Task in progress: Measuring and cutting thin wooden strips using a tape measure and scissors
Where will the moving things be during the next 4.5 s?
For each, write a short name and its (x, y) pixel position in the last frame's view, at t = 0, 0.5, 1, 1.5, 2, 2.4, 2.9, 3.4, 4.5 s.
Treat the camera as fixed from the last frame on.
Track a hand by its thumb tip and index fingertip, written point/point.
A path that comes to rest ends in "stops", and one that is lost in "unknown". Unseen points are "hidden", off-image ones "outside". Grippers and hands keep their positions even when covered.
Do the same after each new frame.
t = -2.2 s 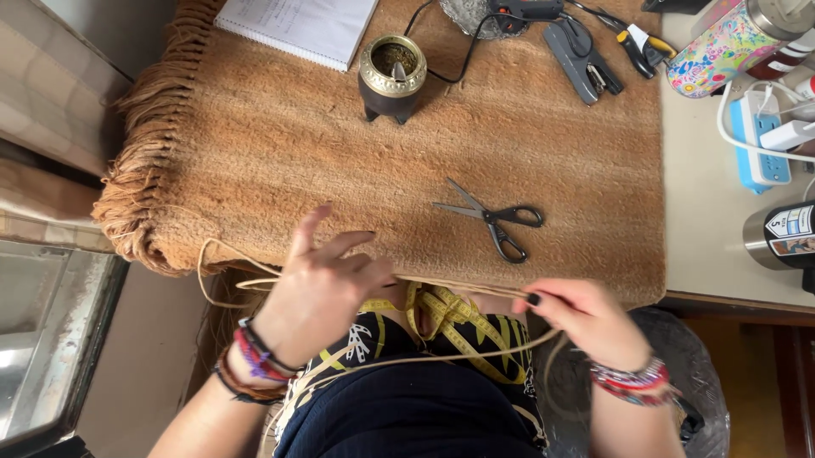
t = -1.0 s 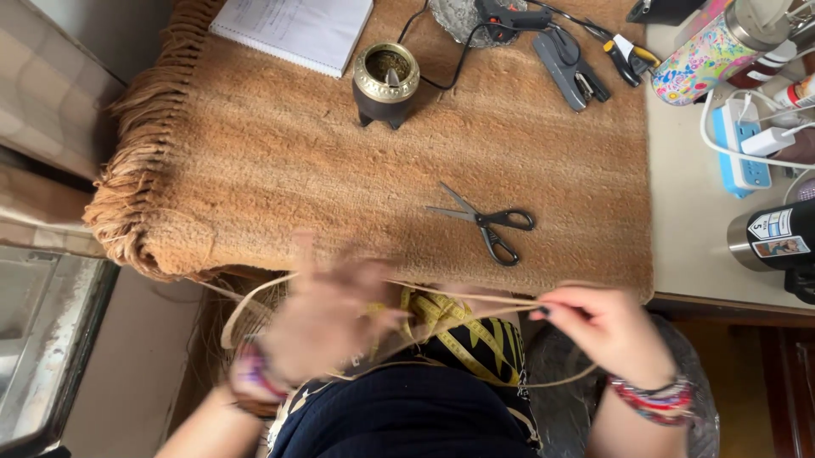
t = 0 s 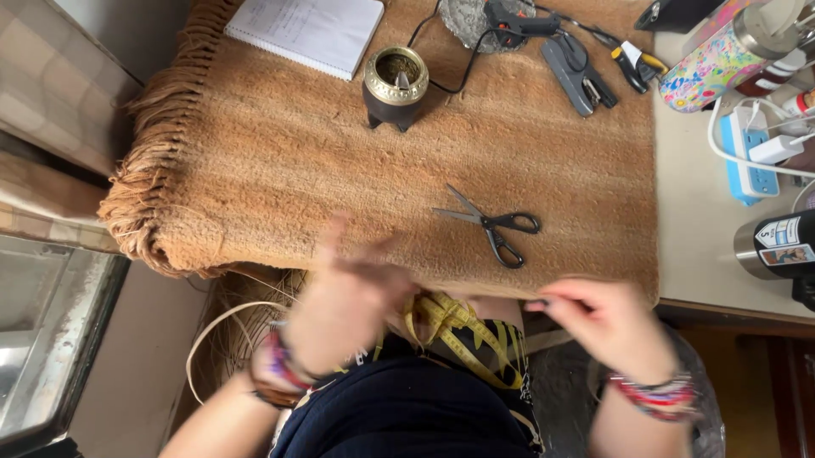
bunch of thin wooden strips: (469, 291) (482, 318) (467, 298) (473, 282) (470, 284) (474, 303) (446, 270) (473, 306) (419, 253)
left hand: (384, 289)/(403, 307) (482, 335)/(476, 291) (341, 315)/(407, 282) (360, 286)/(364, 285) (384, 283)/(404, 295) (451, 314)/(454, 248) (329, 259)/(337, 267) (462, 313)/(444, 322) (403, 268)/(403, 264)
right hand: (547, 304)/(535, 296) (507, 319)/(498, 317) (571, 313)/(559, 312) (608, 304)/(595, 309) (549, 300)/(535, 291) (512, 306)/(504, 300) (563, 297)/(552, 302) (499, 308)/(488, 303) (514, 261)/(512, 233)

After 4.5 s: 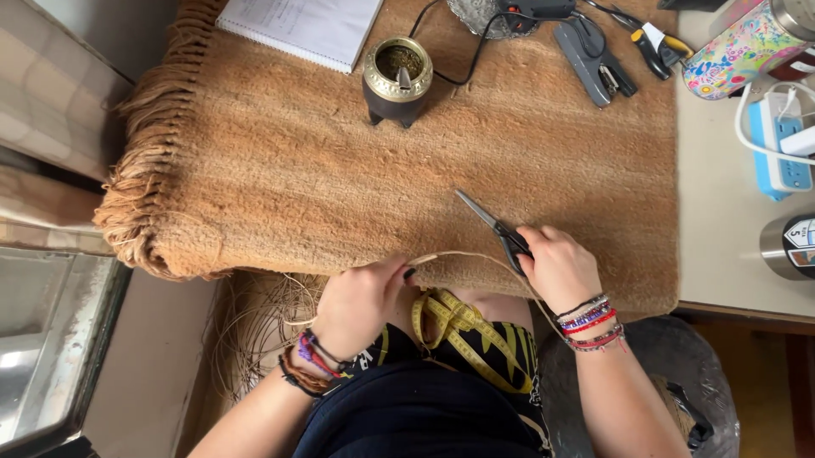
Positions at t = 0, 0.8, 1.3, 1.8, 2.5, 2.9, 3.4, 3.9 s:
black-handled scissors: (500, 229) (456, 290) (474, 297) (507, 214) (507, 225) stops
bunch of thin wooden strips: (423, 260) (430, 287) (424, 292) (420, 288) (414, 239) (434, 246) (414, 257) (477, 314)
left hand: (405, 276)/(406, 271) (414, 290)/(421, 289) (413, 301)/(419, 322) (417, 292)/(427, 316) (419, 250)/(438, 243) (434, 259)/(455, 274) (328, 200)/(341, 196) (494, 329)/(484, 282)
right hand: (522, 262)/(521, 233) (476, 347)/(448, 317) (479, 335)/(466, 325) (507, 259)/(505, 237) (447, 302)/(441, 297) (452, 302)/(444, 294) (505, 307)/(490, 288) (493, 313)/(480, 316)

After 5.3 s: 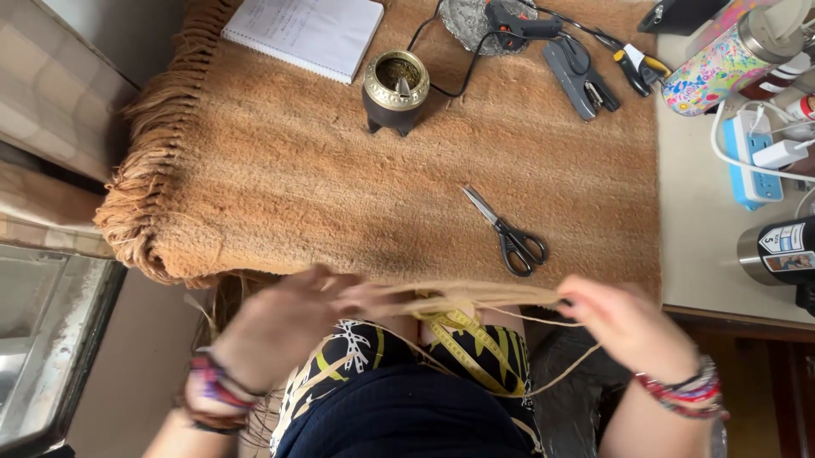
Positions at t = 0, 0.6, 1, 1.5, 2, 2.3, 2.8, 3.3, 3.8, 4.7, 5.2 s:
bunch of thin wooden strips: (456, 296) (460, 276) (479, 306) (472, 317) (462, 267) (479, 311) (454, 300) (459, 274) (487, 285) (471, 281) (470, 277)
left hand: (308, 325)/(361, 315) (312, 272)/(307, 272) (452, 312)/(465, 304) (461, 328)/(463, 270) (327, 262)/(316, 267) (465, 314)/(463, 310) (357, 286)/(401, 293) (305, 256)/(306, 257) (397, 284)/(407, 275) (328, 268)/(322, 270) (361, 287)/(399, 273)
right hand: (569, 306)/(559, 305) (610, 305)/(606, 319) (507, 309)/(500, 306) (522, 323)/(510, 310) (600, 302)/(596, 312) (496, 310)/(493, 306) (556, 319)/(540, 303) (621, 306)/(616, 318) (587, 300)/(568, 292) (620, 315)/(622, 327) (555, 298)/(547, 292)

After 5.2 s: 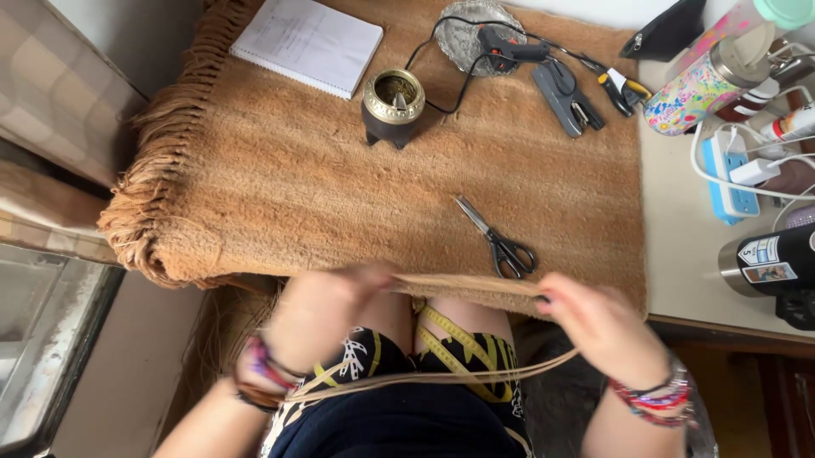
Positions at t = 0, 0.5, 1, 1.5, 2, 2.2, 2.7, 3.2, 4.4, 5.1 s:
black-handled scissors: (492, 235) (492, 235) (492, 235) (492, 235) (492, 235) (492, 235) (518, 263) (457, 278) (508, 239) (508, 239)
bunch of thin wooden strips: (466, 282) (478, 312) (451, 300) (446, 280) (466, 304) (442, 275) (391, 241) (429, 275) (403, 240) (440, 266)
left hand: (361, 290)/(398, 277) (481, 315)/(467, 300) (378, 319)/(393, 333) (349, 269)/(355, 261) (463, 308)/(457, 305) (431, 290)/(432, 287) (378, 255)/(387, 270) (417, 287)/(416, 304) (401, 258)/(414, 273) (434, 280)/(446, 301)
right hand: (548, 304)/(540, 298) (485, 312)/(480, 307) (517, 309)/(508, 297) (551, 311)/(544, 317) (486, 305)/(480, 305) (521, 258)/(522, 234) (519, 305)/(516, 276) (456, 315)/(447, 312) (467, 287)/(451, 290) (478, 262)/(460, 242)

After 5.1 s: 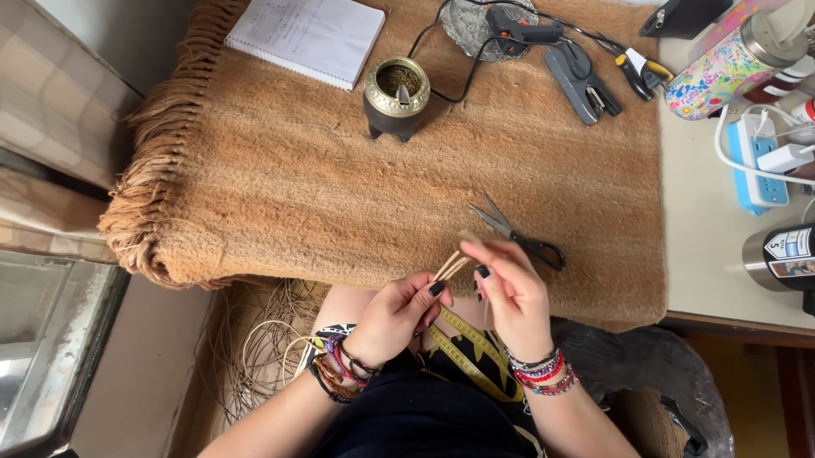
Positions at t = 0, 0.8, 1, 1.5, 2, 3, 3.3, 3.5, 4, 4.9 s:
bunch of thin wooden strips: (444, 271) (444, 250) (448, 251) (454, 255) (473, 315) (465, 344) (491, 331) (471, 306) (491, 344) (479, 298)
left hand: (439, 285)/(451, 307) (446, 268)/(467, 265) (449, 269)/(470, 265) (460, 275)/(478, 274) (457, 311)/(464, 301) (406, 362)/(396, 350) (440, 328)/(440, 329) (326, 288)/(326, 292) (483, 356)/(473, 338) (340, 297)/(363, 293)
right hand: (484, 267)/(464, 247) (459, 300)/(448, 293) (457, 304)/(447, 295) (468, 306)/(456, 283) (481, 313)/(470, 319) (535, 351)/(531, 345) (542, 344)/(534, 330) (610, 340)/(595, 338) (508, 345)/(499, 339) (613, 322)/(604, 325)

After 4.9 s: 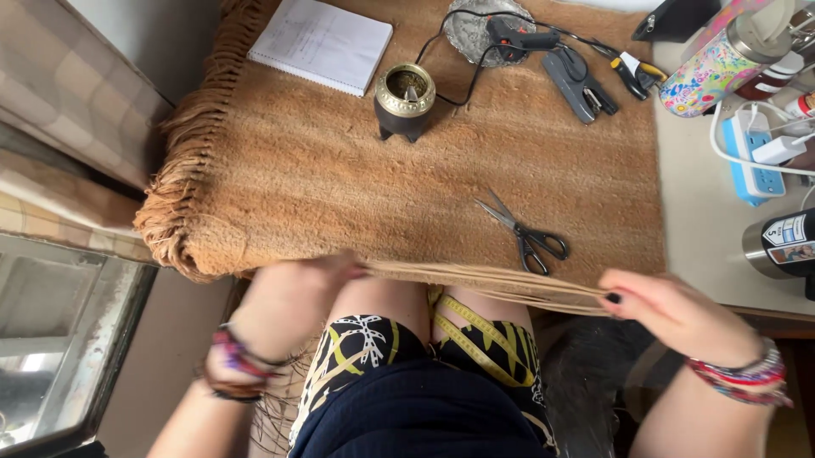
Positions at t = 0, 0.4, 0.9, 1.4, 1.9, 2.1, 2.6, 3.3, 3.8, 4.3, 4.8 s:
bunch of thin wooden strips: (481, 279) (485, 299) (461, 256) (475, 271) (484, 315) (490, 279) (481, 301) (488, 307) (478, 302) (470, 270) (476, 264)
left hand: (351, 278)/(372, 274) (494, 344)/(485, 257) (340, 255)/(329, 248) (364, 272)/(386, 262) (493, 333)/(479, 270) (399, 279)/(392, 264) (487, 321)/(474, 271) (478, 314)/(468, 297) (441, 324)/(445, 276) (345, 286)/(352, 284) (346, 275)/(350, 270)
right hand: (610, 301)/(602, 305) (497, 315)/(508, 315) (593, 287)/(589, 289) (570, 286)/(557, 269) (496, 315)/(499, 314) (581, 299)/(574, 295) (497, 303)/(497, 296) (513, 311)/(506, 304) (528, 313)/(524, 303) (608, 310)/(603, 309) (608, 296)/(600, 291)

